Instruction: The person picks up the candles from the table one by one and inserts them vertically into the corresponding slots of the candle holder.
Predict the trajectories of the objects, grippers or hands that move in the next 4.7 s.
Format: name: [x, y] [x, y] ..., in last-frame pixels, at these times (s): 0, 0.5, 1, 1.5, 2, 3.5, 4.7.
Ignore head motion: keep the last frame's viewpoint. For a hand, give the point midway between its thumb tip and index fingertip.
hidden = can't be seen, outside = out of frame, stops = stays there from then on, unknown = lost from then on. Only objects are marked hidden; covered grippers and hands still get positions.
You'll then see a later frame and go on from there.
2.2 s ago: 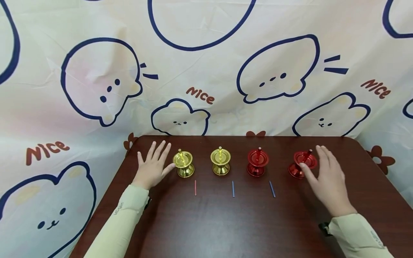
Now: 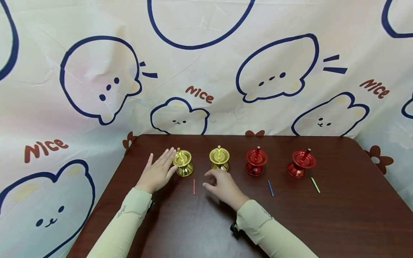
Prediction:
thin pink candle: [194, 186] [194, 186] [194, 187] [194, 187] [194, 188] [198, 181] [201, 176]
right hand: [200, 181] [194, 183] [191, 183] [189, 187] [191, 186] [194, 181] [194, 170]

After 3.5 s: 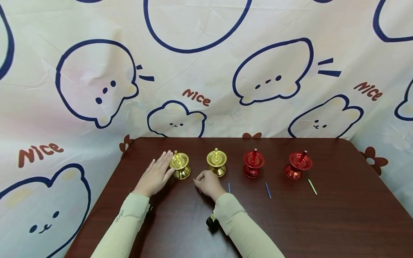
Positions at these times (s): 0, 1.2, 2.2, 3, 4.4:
thin pink candle: [196, 184] [198, 179] [194, 169] [191, 160] [180, 148]
right hand: [191, 183] [192, 172] [188, 163] [186, 156] [175, 144]

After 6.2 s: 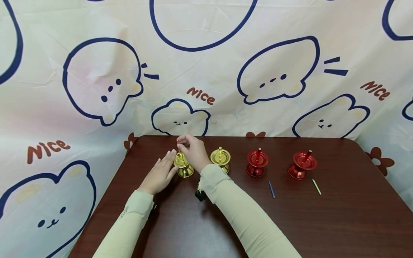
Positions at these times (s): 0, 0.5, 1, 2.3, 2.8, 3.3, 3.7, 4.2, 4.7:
right hand: [173, 143] [173, 144] [174, 144] [176, 147] [183, 152] [195, 159] [210, 165] [224, 169] [226, 174]

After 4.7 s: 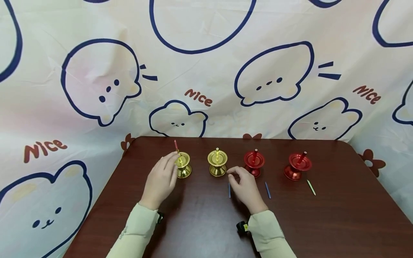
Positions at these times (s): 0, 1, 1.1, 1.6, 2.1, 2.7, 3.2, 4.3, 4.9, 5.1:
thin blue candle: [230, 191] [229, 190] [230, 190] [229, 189] [229, 186] [229, 186] [230, 184] [232, 181] stops
right hand: [223, 175] [225, 186] [225, 186] [224, 187] [226, 188] [227, 190] [227, 186] [227, 179] [227, 175] [228, 175]

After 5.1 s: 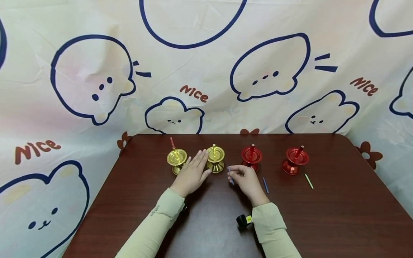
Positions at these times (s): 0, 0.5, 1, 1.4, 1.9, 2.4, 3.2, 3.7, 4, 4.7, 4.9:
thin blue candle: [230, 176] [229, 174] [226, 172] [226, 164] [225, 157] [223, 148] [220, 141] [217, 139] [216, 138] stops
right hand: [225, 171] [224, 169] [221, 167] [221, 159] [220, 151] [219, 143] [215, 137] [213, 135] stops

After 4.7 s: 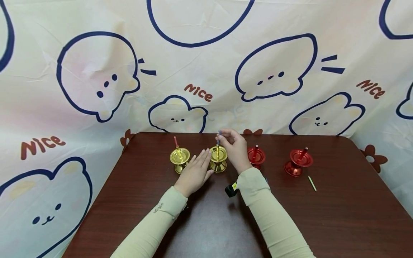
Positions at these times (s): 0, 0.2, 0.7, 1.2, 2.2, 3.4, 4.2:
right hand: [214, 134] [215, 134] [212, 135] [213, 137] [213, 137] [233, 141] [263, 151]

